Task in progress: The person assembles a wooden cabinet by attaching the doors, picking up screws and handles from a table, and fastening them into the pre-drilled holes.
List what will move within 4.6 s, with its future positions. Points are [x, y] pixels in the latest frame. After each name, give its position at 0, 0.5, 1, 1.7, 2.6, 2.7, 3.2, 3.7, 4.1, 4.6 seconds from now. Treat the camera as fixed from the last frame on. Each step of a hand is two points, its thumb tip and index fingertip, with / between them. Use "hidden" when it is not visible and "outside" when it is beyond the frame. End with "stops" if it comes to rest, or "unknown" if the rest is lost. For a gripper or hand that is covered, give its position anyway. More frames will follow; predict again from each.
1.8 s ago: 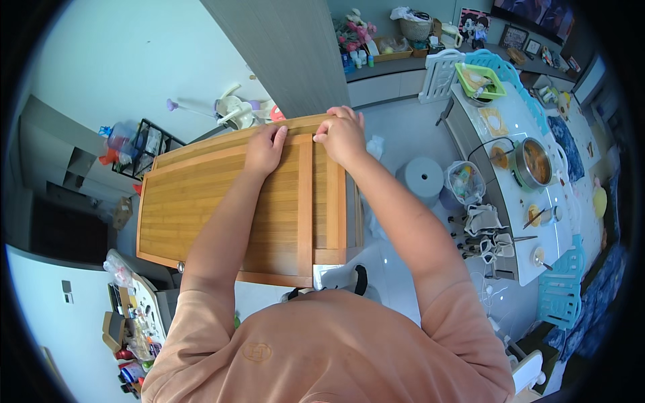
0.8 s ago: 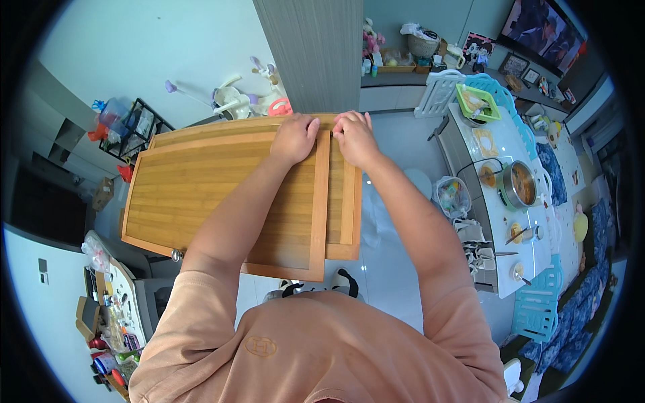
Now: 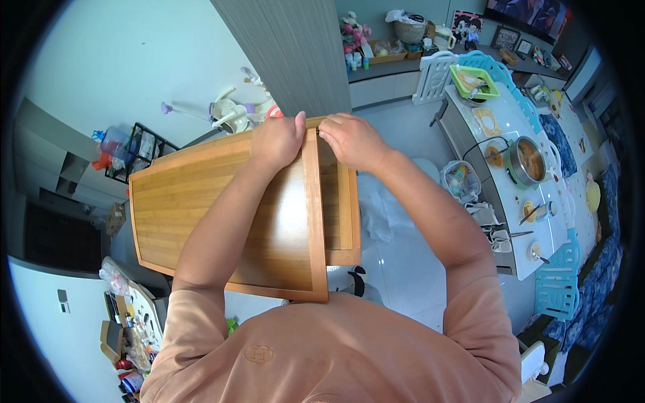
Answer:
wooden door panel with metal knob: [224, 212] [223, 212] [219, 209] [215, 213] [231, 197] [199, 208] [189, 205] [236, 260] [272, 293] [263, 309]
left hand: [304, 115]/[290, 139] [303, 115]/[290, 139] [300, 112]/[289, 137] [297, 106]/[286, 130] [107, 196]/[100, 201] [109, 213]/[119, 207] [104, 215]/[99, 200] [119, 255]/[107, 237] [144, 291]/[133, 273] [142, 306]/[131, 291]
right hand: [325, 135]/[328, 134] [324, 136]/[326, 134] [324, 117]/[306, 125] [320, 116]/[307, 121] [355, 135]/[347, 131] [347, 133]/[336, 128] [409, 115]/[394, 111] [475, 181]/[455, 168] [488, 231]/[473, 216] [472, 244]/[458, 228]

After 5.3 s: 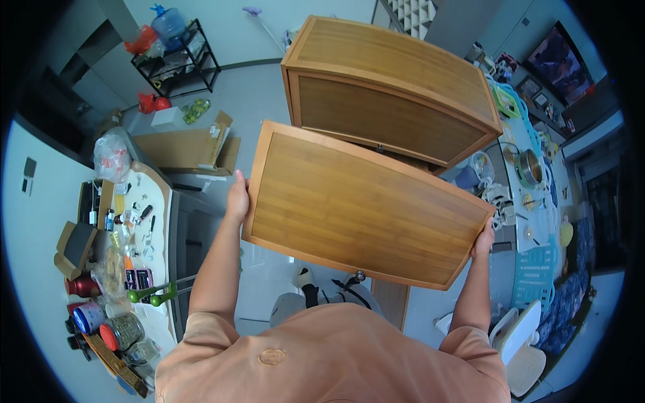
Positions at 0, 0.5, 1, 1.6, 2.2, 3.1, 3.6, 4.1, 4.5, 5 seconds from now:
wooden door panel with metal knob: [365, 210] [358, 208] [355, 169] [353, 165] [357, 165] [364, 157] stops
left hand: [237, 173]/[252, 183] [272, 181]/[276, 190] [280, 150]/[284, 157] [277, 141]/[279, 148] [270, 137]/[269, 142] [397, 142]/[409, 134] [394, 138]/[407, 130] [394, 140]/[407, 131] [401, 133]/[415, 126] [407, 127]/[423, 117]
right hand: [491, 216]/[478, 213] [463, 210]/[454, 210] [452, 186]/[447, 183] [448, 177]/[444, 174] [440, 172]/[437, 172] [438, 160]/[444, 161] [437, 161]/[449, 157] [438, 160]/[448, 156] [438, 158]/[448, 154] [436, 157]/[451, 159]

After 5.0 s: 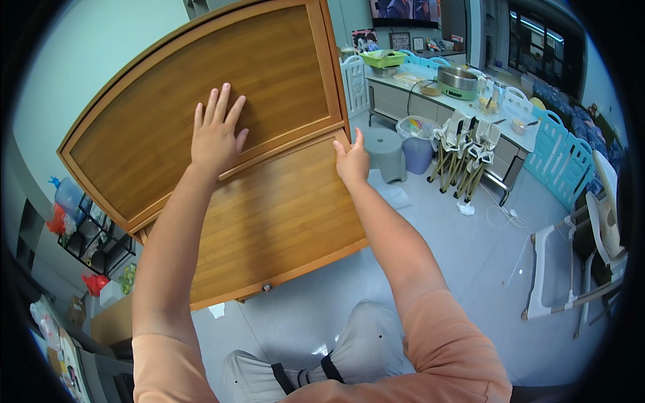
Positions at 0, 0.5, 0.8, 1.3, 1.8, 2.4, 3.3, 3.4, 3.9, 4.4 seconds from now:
wooden door panel with metal knob: [262, 222] [260, 218] [255, 213] [258, 213] [256, 210] [256, 206] [258, 205] [257, 205] [261, 176] [261, 176]
left hand: [242, 127]/[242, 96] [236, 138]/[233, 108] [228, 240]/[225, 233] [218, 269]/[223, 273] [195, 265]/[195, 266] [196, 262]/[193, 260] [253, 280]/[255, 277] [261, 285]/[263, 282] [255, 301]/[260, 299] [361, 289]/[363, 287]
right hand: [337, 143]/[360, 130] [337, 143]/[356, 135] [347, 138]/[366, 132] [356, 132]/[374, 128] [356, 138]/[375, 133] [348, 176]/[370, 162] [280, 241]/[291, 242] [272, 243]/[284, 243] [286, 257]/[294, 252] [423, 301]/[437, 290]

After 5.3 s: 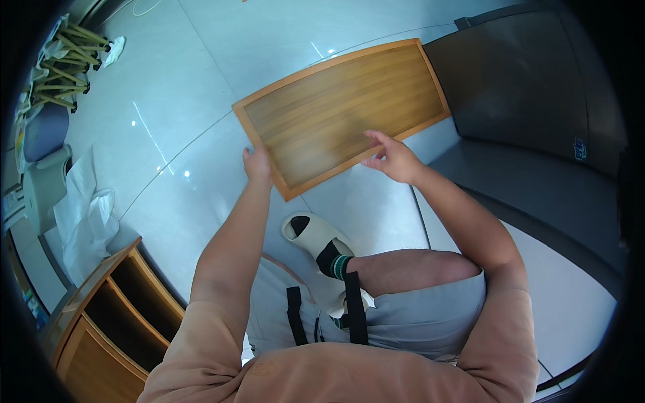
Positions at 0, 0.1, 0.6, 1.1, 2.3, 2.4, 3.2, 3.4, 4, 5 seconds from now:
wooden door panel without knob: [345, 113] [345, 111] [341, 115] [320, 111] hidden hidden hidden hidden hidden hidden
left hand: [260, 145]/[252, 147] [262, 143]/[256, 144] [259, 149]/[259, 151] [178, 132]/[190, 128] unknown
right hand: [364, 163]/[368, 134] [362, 152]/[366, 124] [343, 147]/[345, 123] [371, 33]/[366, 22] unknown

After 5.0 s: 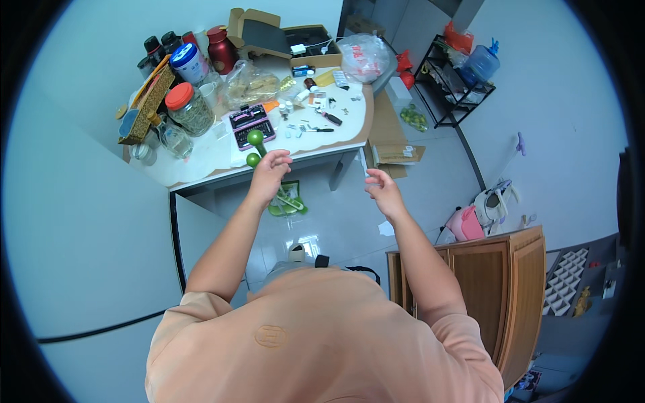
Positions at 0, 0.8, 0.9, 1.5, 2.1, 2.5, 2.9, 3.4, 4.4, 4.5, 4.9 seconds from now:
pink and black ratchet driver: [330, 117] [330, 117] [330, 117] [314, 125] [321, 118] [309, 115] stops
small black screwdriver: [321, 130] [321, 130] [321, 130] [321, 130] [321, 130] [321, 130] [321, 130] [321, 130] [316, 129] [314, 124] [312, 120]
left hand: [287, 165]/[290, 154] [287, 113]/[277, 95] [295, 121]/[283, 104] [295, 147]/[284, 139] [300, 120]/[300, 121] [297, 126]/[295, 127] [307, 140]/[305, 139] [304, 137]/[302, 137] [316, 135]/[313, 126] [307, 133]/[298, 124] [288, 158]/[281, 153]
right hand: [366, 187]/[367, 173] [326, 130]/[328, 118] [330, 128]/[332, 117] [317, 135]/[320, 131] [328, 130]/[325, 126] [320, 126]/[318, 124] [348, 109]/[345, 106] [342, 117]/[340, 113] [321, 133]/[320, 134] [324, 125]/[322, 129] [322, 120]/[319, 124]

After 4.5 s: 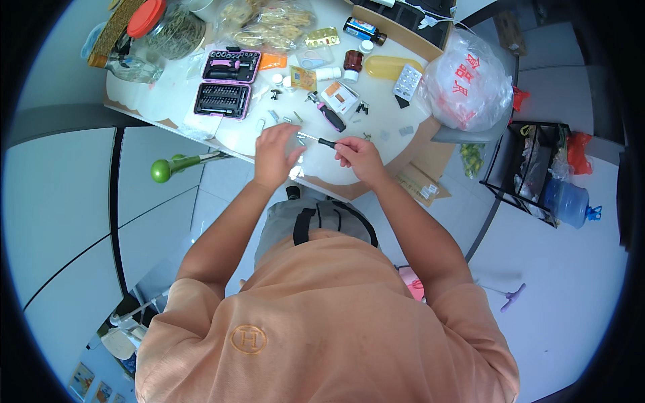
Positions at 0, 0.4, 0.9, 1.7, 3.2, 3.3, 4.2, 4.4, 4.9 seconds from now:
small black screwdriver: [322, 141] [331, 125] [330, 134] stops
small silver screw: hidden hidden hidden hidden [296, 135] [296, 135] [258, 134] [256, 138] hidden
left hand: [302, 148]/[298, 130] [269, 151]/[265, 139] [274, 142]/[272, 133] [290, 130]/[297, 121] [301, 134]/[308, 124] [301, 134]/[309, 124] [262, 135]/[264, 125] [259, 140]/[256, 129] [283, 102]/[280, 89]
right hand: [337, 148]/[334, 147] [345, 134]/[341, 133] [343, 149]/[346, 143] [355, 160]/[357, 157] [362, 110]/[364, 105] [363, 111]/[364, 105] [346, 129]/[350, 122] [333, 130]/[340, 122] [347, 138]/[353, 130]

